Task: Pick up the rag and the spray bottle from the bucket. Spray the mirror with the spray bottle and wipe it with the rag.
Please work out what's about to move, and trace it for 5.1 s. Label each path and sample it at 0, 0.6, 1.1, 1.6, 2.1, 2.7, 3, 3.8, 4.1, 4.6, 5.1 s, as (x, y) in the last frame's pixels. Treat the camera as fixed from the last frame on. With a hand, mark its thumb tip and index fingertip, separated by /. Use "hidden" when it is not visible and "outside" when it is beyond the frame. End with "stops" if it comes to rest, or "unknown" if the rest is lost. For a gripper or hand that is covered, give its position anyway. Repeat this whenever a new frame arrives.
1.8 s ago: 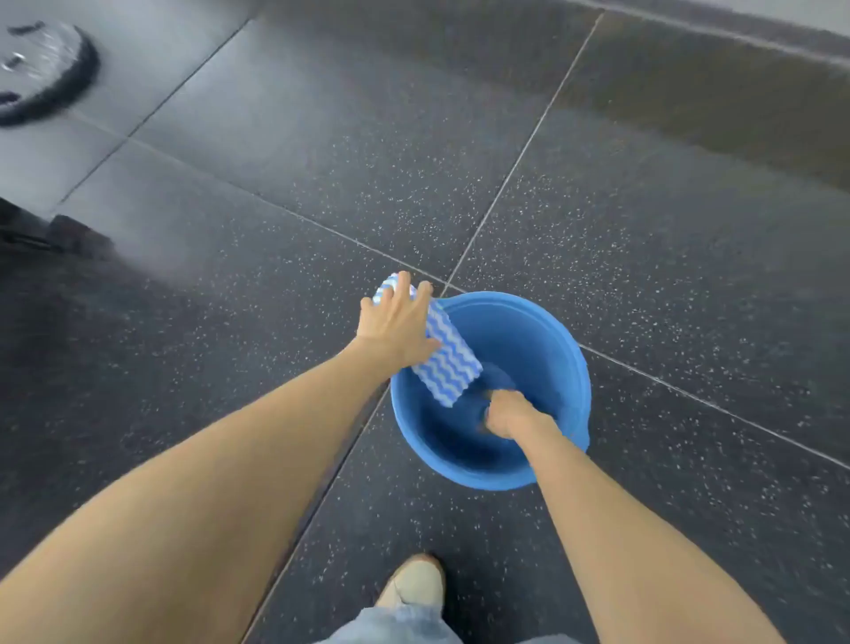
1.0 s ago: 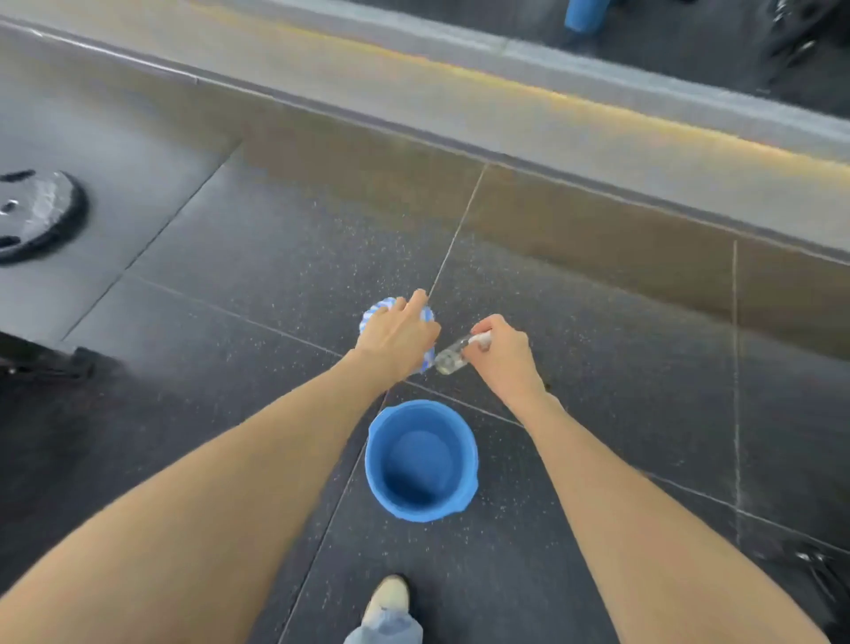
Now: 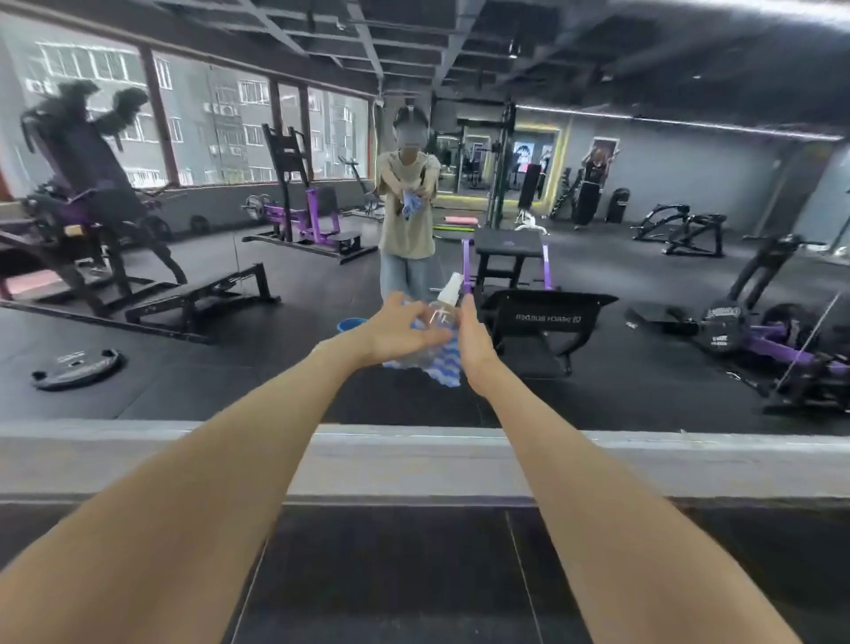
blue and white zigzag rag: (437, 357) (588, 253) (709, 218) (777, 209) (841, 193) outside outside outside outside outside outside
small clear spray bottle: (441, 313) (603, 220) (722, 179) (807, 167) (841, 159) outside outside outside outside outside outside
left hand: (450, 336)/(432, 337) (611, 229)/(595, 235) (732, 184)/(721, 190) (824, 168)/(805, 177) (845, 166)/(836, 163) outside outside outside outside outside outside
right hand: (461, 301)/(427, 321) (605, 233)/(598, 247) (719, 191)/(707, 207) (812, 171)/(789, 187) outside outside outside outside outside outside outside

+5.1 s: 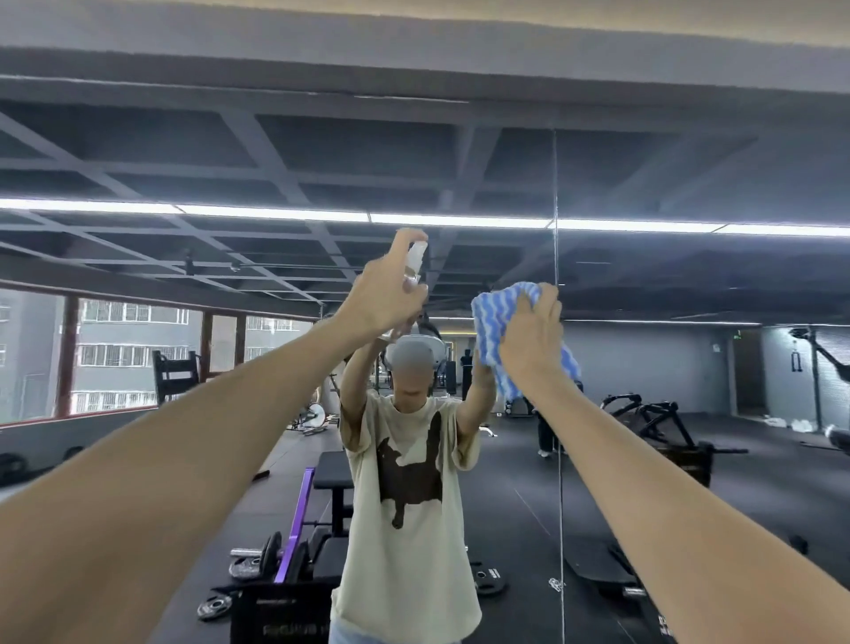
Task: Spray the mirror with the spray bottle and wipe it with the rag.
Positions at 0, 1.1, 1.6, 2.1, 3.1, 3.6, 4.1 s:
blue and white zigzag rag: (515, 332) (510, 226) (487, 209) (494, 199) (491, 163) (469, 197) (448, 231)
small clear spray bottle: (409, 284) (359, 209) (331, 204) (329, 204) (320, 187) (333, 194) (336, 208)
left hand: (421, 279)/(421, 232) (378, 211)/(375, 163) (345, 216)/(350, 165) (334, 204)/(338, 157) (327, 195)/(325, 148) (342, 191)/(338, 152) (347, 207)/(341, 162)
right hand: (512, 318)/(524, 290) (484, 220)/(502, 181) (457, 195)/(465, 167) (470, 181)/(474, 153) (475, 137)/(480, 118) unknown

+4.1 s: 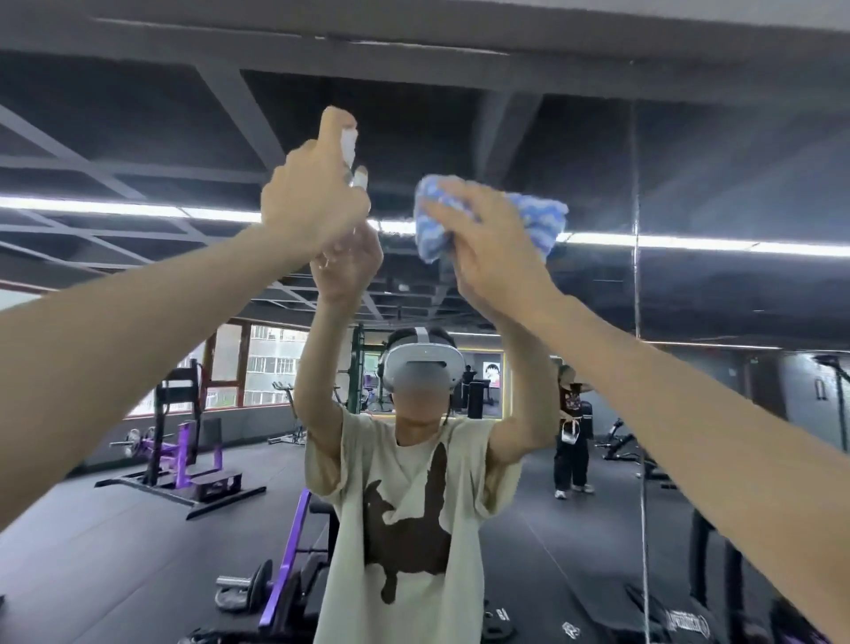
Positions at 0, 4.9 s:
blue and white zigzag rag: (490, 220) (548, 216)
small clear spray bottle: (341, 182) (296, 186)
left hand: (355, 181)/(350, 118) (316, 182)/(302, 122)
right hand: (464, 213)/(448, 182) (507, 237)/(514, 195)

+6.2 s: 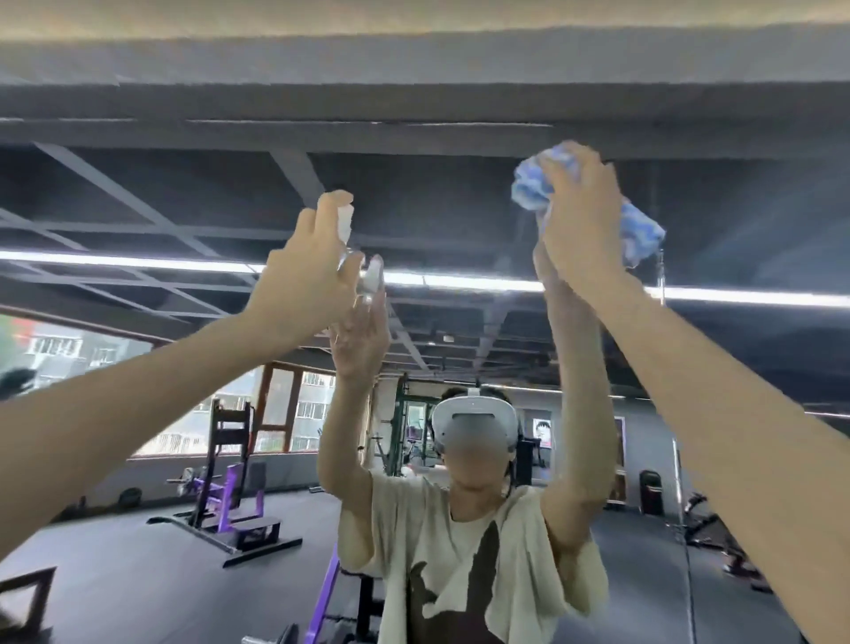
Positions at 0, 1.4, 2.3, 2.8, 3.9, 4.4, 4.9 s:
blue and white zigzag rag: (586, 208) (118, 172) (256, 191) (96, 234) (64, 196) outside outside
small clear spray bottle: (340, 250) outside outside outside outside outside outside
left hand: (360, 247)/(348, 193) outside outside/(6, 201) outside outside outside outside
right hand: (562, 200)/(542, 172) (112, 188)/(54, 187) (235, 183)/(222, 158) (73, 245)/(34, 213) (46, 194)/(34, 151) outside outside

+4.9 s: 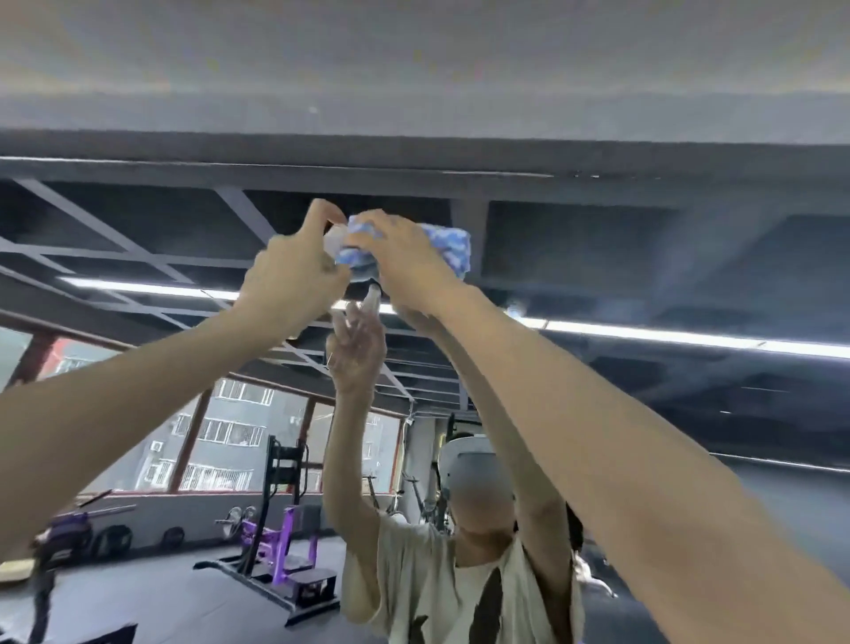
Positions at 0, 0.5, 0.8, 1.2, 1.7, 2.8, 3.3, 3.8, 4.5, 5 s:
blue and white zigzag rag: (409, 250) (483, 267) (442, 312) (477, 281) (414, 300) (707, 344) (774, 306) (480, 310) (532, 243) (556, 251)
small clear spray bottle: (325, 263) (317, 279) (349, 272) (349, 286) (323, 295) (396, 324) (557, 314) (454, 296) (240, 282) (228, 274)
left hand: (340, 263)/(338, 223) (333, 277)/(330, 233) (356, 274)/(360, 227) (360, 286)/(361, 242) (343, 277)/(329, 249) (418, 310)/(413, 265) (581, 314)/(572, 251) (475, 293)/(468, 239) (256, 287)/(254, 234) (226, 284)/(242, 233)
right hand: (387, 244)/(365, 228) (465, 283)/(428, 254) (420, 317)/(397, 293) (446, 288)/(434, 260) (363, 305)/(340, 276) (667, 341)/(661, 288) (737, 314)/(713, 259) (452, 343)/(430, 308) (510, 241)/(495, 209) (536, 248)/(536, 194)

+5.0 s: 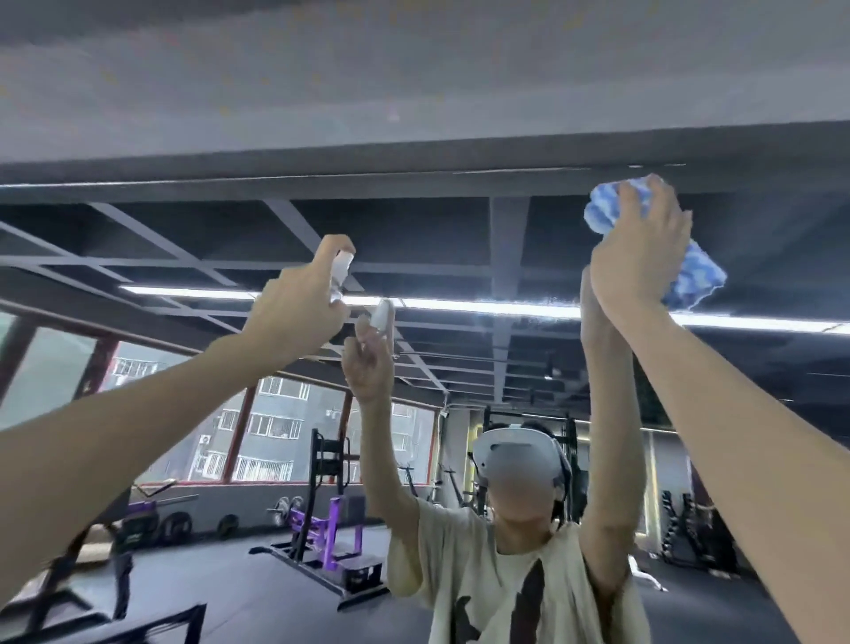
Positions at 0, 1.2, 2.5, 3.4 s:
blue and white zigzag rag: (655, 246) (387, 233) (198, 238) (9, 241)
small clear spray bottle: (333, 285) (139, 289) (26, 265) outside
left hand: (332, 296)/(344, 245) (143, 301)/(151, 254) (26, 272)/(32, 228) outside
right hand: (632, 243)/(631, 188) (366, 232)/(362, 194) (177, 236)/(164, 196) outside

